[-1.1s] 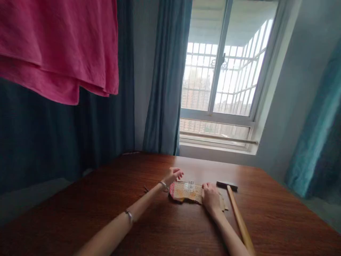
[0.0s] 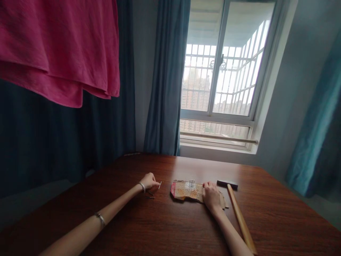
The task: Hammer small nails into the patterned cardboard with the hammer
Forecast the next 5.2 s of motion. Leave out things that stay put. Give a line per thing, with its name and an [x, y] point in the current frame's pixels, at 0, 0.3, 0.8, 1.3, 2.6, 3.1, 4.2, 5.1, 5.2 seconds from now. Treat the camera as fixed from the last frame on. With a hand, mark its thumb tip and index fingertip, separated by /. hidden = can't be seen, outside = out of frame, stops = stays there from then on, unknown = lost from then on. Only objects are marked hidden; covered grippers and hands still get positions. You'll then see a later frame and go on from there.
small metal nail: [160, 185] [163, 185] [164, 184] [185, 176] [196, 181] [195, 182] stops
left hand: [160, 184]/[155, 186] [159, 185]/[160, 186] [160, 186]/[161, 187] [184, 179]/[183, 181] [189, 169]/[192, 172] [193, 173]/[195, 176] [196, 183]/[195, 183] stops
right hand: [206, 188]/[204, 188] [206, 188]/[204, 187] [206, 188]/[204, 187] [194, 183]/[191, 184] [198, 181]/[195, 181] [197, 183]/[195, 183] [213, 184]/[212, 183] [242, 226]/[246, 229] [243, 228]/[244, 225]

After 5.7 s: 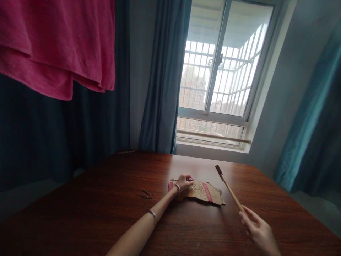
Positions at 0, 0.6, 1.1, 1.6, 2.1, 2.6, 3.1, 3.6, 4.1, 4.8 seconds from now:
wooden-handled hammer: [232, 193] [211, 194] [209, 195] [210, 194] [208, 196] [210, 192] [210, 193] [210, 194] [228, 194] [240, 203]
right hand: [240, 212]/[241, 206] [226, 213]/[220, 203] [223, 214]/[218, 204] [223, 214]/[219, 204] [223, 214]/[218, 204] [225, 213]/[219, 203] [224, 214]/[219, 203] [224, 214]/[219, 204] [238, 217]/[239, 208] [251, 223]/[253, 220]

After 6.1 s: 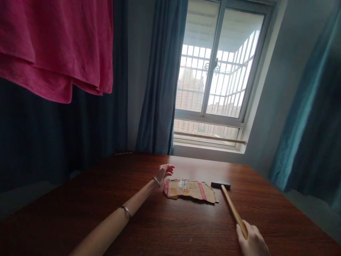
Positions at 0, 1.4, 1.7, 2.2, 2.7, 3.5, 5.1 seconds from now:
small metal nail: hidden [143, 190] [145, 188] [176, 184] [186, 195] [191, 179] [189, 183]
left hand: [171, 165]/[174, 168] [144, 189]/[142, 190] [146, 187]/[145, 189] [177, 184]/[175, 186] [186, 195]/[185, 198] [179, 166]/[182, 168] [190, 182]/[190, 181]
right hand: [241, 226]/[242, 222] [241, 229]/[242, 225] [240, 227]/[242, 223] [200, 199]/[197, 197] [188, 199]/[187, 194] [192, 177]/[191, 178] [191, 183]/[188, 185]

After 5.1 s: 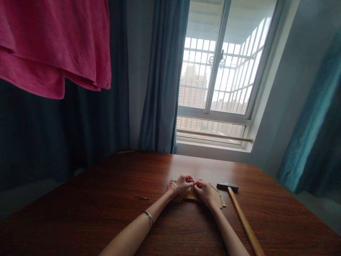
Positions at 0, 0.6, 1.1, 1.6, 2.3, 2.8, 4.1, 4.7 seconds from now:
wooden-handled hammer: [239, 211] [239, 210] [241, 210] [229, 205] [211, 197] stops
right hand: [195, 185]/[192, 186] [244, 219]/[247, 214] [247, 231]/[248, 229] unknown

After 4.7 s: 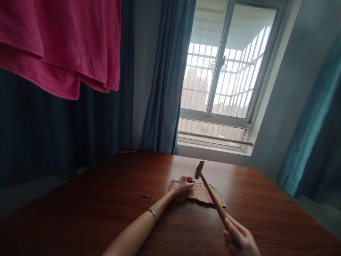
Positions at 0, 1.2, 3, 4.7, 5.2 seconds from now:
left hand: [194, 184]/[195, 184] [194, 184]/[195, 184] [194, 184]/[195, 184] [149, 190]/[148, 192] [141, 195]/[142, 198]

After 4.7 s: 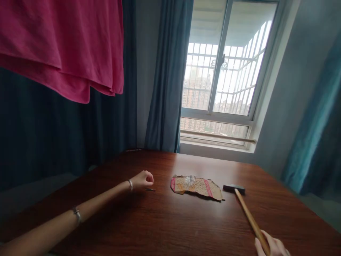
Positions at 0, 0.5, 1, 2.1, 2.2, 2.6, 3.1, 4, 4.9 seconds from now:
small metal nail: [151, 190] [151, 190] [153, 185] [187, 193] [188, 191] [199, 175] [196, 179] stops
left hand: [153, 183]/[152, 184] [146, 188]/[147, 190] [151, 184]/[151, 186] [183, 199]/[183, 199] [183, 196]/[185, 195] [183, 164]/[185, 167] [190, 164]/[193, 169] [197, 177]/[197, 177] [196, 178]/[197, 177]

